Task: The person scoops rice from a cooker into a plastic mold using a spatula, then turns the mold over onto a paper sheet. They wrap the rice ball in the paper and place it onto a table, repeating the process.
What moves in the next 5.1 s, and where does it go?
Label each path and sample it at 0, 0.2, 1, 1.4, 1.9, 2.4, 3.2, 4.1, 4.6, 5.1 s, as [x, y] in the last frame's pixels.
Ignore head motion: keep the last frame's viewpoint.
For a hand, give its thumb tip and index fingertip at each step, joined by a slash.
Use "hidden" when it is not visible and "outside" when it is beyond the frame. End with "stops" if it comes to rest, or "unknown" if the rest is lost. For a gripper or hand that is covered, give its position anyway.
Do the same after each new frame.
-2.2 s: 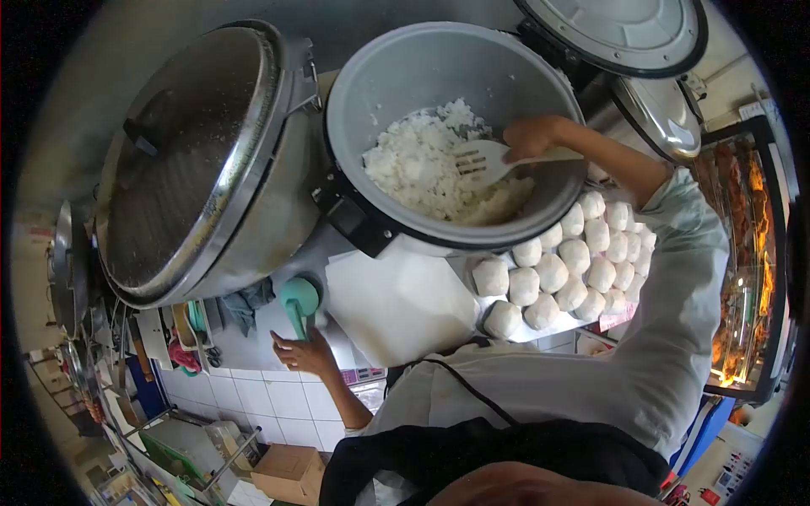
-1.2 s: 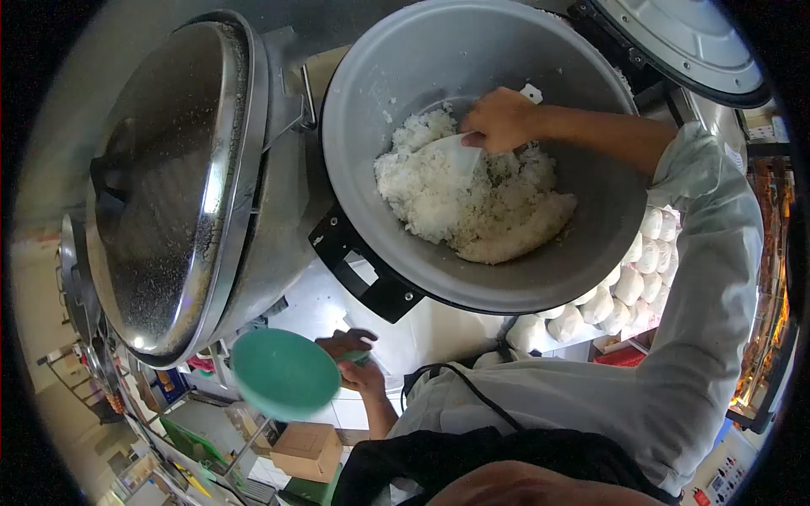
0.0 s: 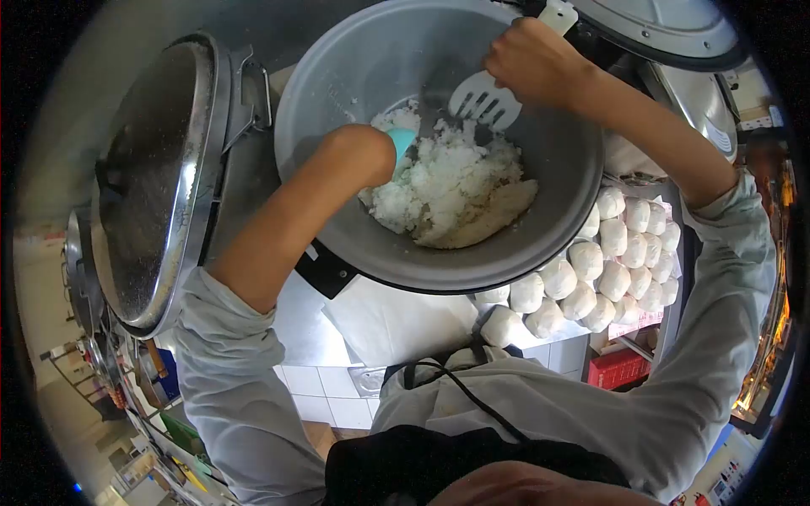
teal plastic rice mold with handle: [400, 144] [399, 167] [421, 132] [424, 93] [372, 84] [395, 75] [406, 132] [408, 195] [333, 335] [400, 333]
white slotted rice spatula: [489, 99] [508, 141] [493, 128] [552, 127] [512, 140] [690, 168] outside [452, 467] [474, 293] [474, 293]
left hand: [366, 169]/[358, 175] [354, 179]/[348, 188] [405, 175]/[399, 166] [422, 156]/[418, 164] [399, 170]/[396, 191] [383, 163]/[391, 160] [381, 235]/[396, 215] [377, 302]/[396, 290] [330, 381]/[321, 359] [382, 364]/[388, 347]
right hand: [506, 86]/[513, 79] [516, 119]/[523, 101] [546, 161]/[546, 132] [586, 151]/[588, 95] [545, 178]/[569, 153] [627, 190]/[626, 164] [543, 34]/[559, 45] [560, 141]/[607, 86] [489, 197]/[498, 161] [481, 351]/[484, 354]

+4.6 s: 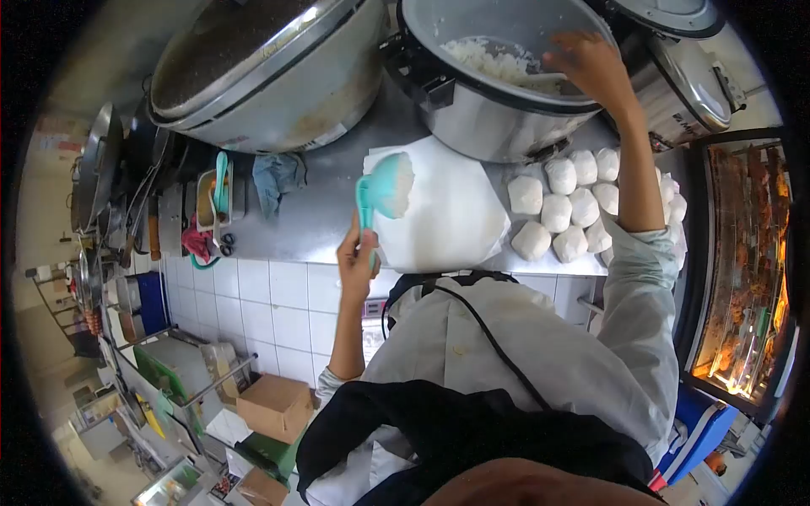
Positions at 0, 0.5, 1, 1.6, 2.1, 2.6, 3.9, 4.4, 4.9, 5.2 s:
teal plastic rice mold with handle: [381, 190] [436, 227] [356, 194] [333, 187] stops
white paper rice-ball wrapper: [443, 209] [443, 209] [443, 209] [433, 214] [438, 219] [431, 227] stops
left hand: [369, 231]/[364, 210] [410, 258]/[424, 234] [349, 225]/[340, 208] [423, 281]/[419, 251] [404, 271]/[410, 252] [380, 244]/[383, 247] [426, 256]/[434, 238] [417, 244]/[424, 228] [402, 252]/[403, 239] [402, 235]/[399, 226]
right hand: [551, 58]/[556, 42] [542, 180]/[547, 176] [476, 275]/[468, 259] [464, 249]/[466, 245] [478, 246]/[478, 240] [472, 237]/[473, 244] [449, 240]/[423, 223] [436, 256]/[419, 240] [458, 256]/[455, 242] [455, 234]/[458, 218]

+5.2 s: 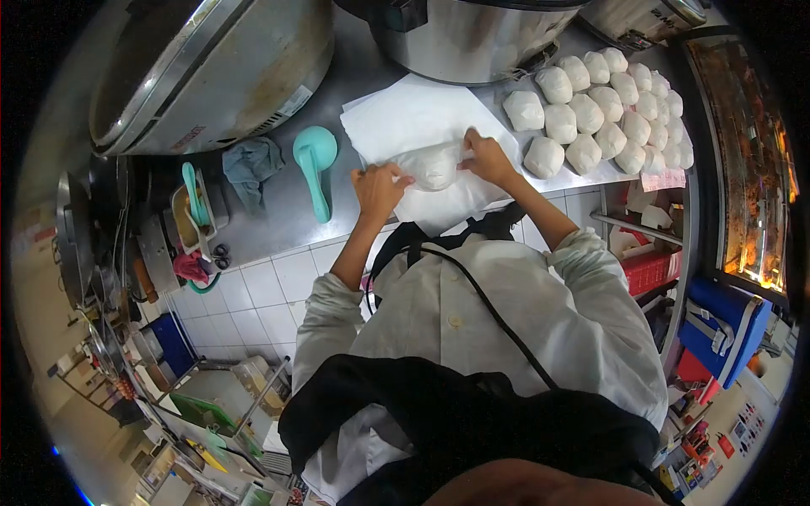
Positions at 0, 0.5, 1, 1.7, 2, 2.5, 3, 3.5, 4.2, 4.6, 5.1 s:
teal plastic rice mold with handle: [314, 154] [314, 154] [314, 154] [314, 154] [314, 154] [313, 140] outside outside outside outside outside
white paper rice-ball wrapper: [432, 166] [435, 171] [418, 162] [539, 113] [597, 119] [606, 133] stops
left hand: [404, 185]/[398, 176] [414, 190]/[413, 179] [406, 193]/[404, 166] [469, 147]/[456, 111] [332, 170]/[296, 170] [326, 147]/[313, 147] outside outside outside outside outside
right hand: [460, 169]/[459, 151] [457, 173]/[454, 162] [408, 179]/[428, 150] [527, 123]/[556, 111] [591, 122]/[616, 124] outside outside outside outside unknown

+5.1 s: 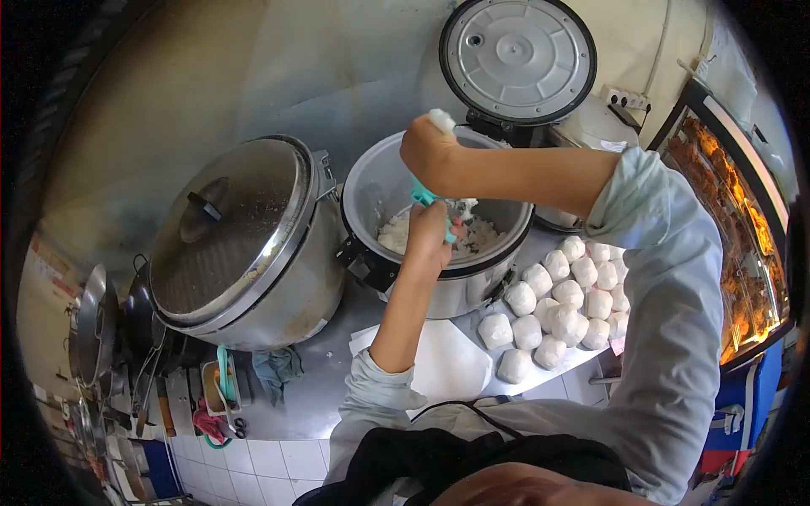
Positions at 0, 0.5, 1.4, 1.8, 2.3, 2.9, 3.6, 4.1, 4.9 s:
teal plastic rice mold with handle: [424, 194] [410, 186] [424, 175] [424, 178] [408, 170] [441, 189] [428, 186] [361, 278] [426, 380]
white slotted rice spatula: [443, 126] [456, 147] [454, 147] [439, 133] [442, 145] [431, 137] [425, 138] [444, 179] [472, 248]
left hand: [449, 205]/[444, 198] [417, 200]/[417, 200] [427, 209]/[426, 209] [420, 216]/[419, 212] [414, 206]/[413, 205] [435, 226]/[436, 223] [424, 216]/[421, 216] [346, 325]/[366, 340] [409, 408]/[415, 385]
right hand: [444, 157]/[440, 147] [495, 173]/[515, 184] [488, 171]/[497, 189] [482, 143]/[495, 161] [473, 164]/[484, 184] [451, 143]/[474, 152] [458, 149]/[481, 141] [461, 231]/[471, 217] [486, 361]/[485, 353]

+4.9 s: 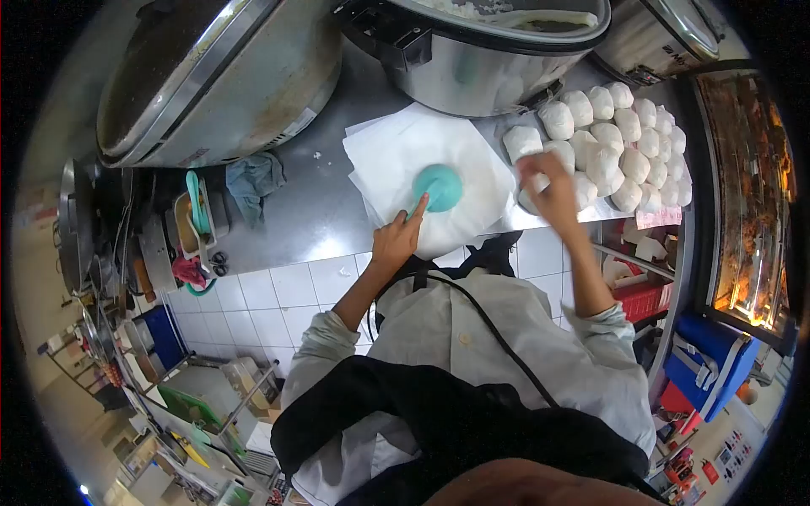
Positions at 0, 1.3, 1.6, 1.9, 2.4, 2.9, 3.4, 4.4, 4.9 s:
teal plastic rice mold with handle: [435, 190] [312, 179] stops
white paper rice-ball wrapper: [430, 167] [430, 167] [436, 177] [436, 179] [429, 187] [424, 188] [424, 187] [422, 203] [420, 194]
left hand: [412, 222]/[423, 194] [423, 249]/[424, 238] [417, 264]/[421, 253] [414, 261]/[420, 255] [373, 250]/[374, 252] [358, 212]/[358, 217] [420, 241]/[428, 223] [401, 230]/[395, 209] [390, 201]/[381, 192]
right hand: [523, 177]/[524, 166] [460, 235]/[461, 232] [460, 258]/[451, 246] [470, 252]/[461, 242] [480, 231]/[480, 226] [467, 199]/[474, 206] [443, 156]/[450, 142] [448, 227]/[444, 209] [442, 194]/[450, 172]

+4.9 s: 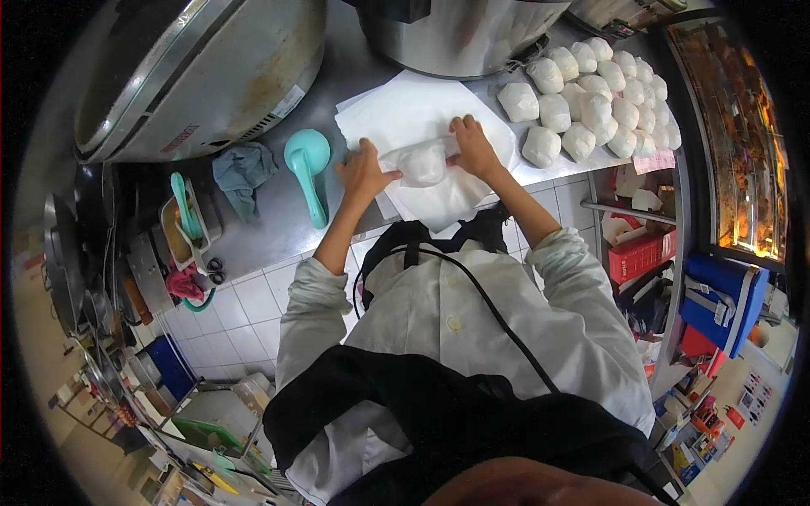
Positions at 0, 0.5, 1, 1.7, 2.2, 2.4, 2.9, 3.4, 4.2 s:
teal plastic rice mold with handle: [306, 159] [306, 159] [306, 159] [306, 159] [306, 159] [306, 159] [294, 167] [290, 141] outside
white paper rice-ball wrapper: [421, 162] [422, 168] [420, 138] [653, 112] [681, 112] [682, 113] [682, 113] hidden hidden
left hand: [392, 172]/[381, 164] [401, 187]/[396, 171] [413, 180]/[404, 150] [616, 148]/[612, 110] [543, 140]/[531, 116] [456, 159]/[444, 140] [324, 206]/[294, 218] [315, 159]/[309, 168] outside
right hand: [445, 157]/[451, 134] [445, 173]/[441, 158] [407, 168]/[421, 132] [617, 126]/[616, 114] [665, 117]/[662, 114] [692, 106]/[686, 101] unknown

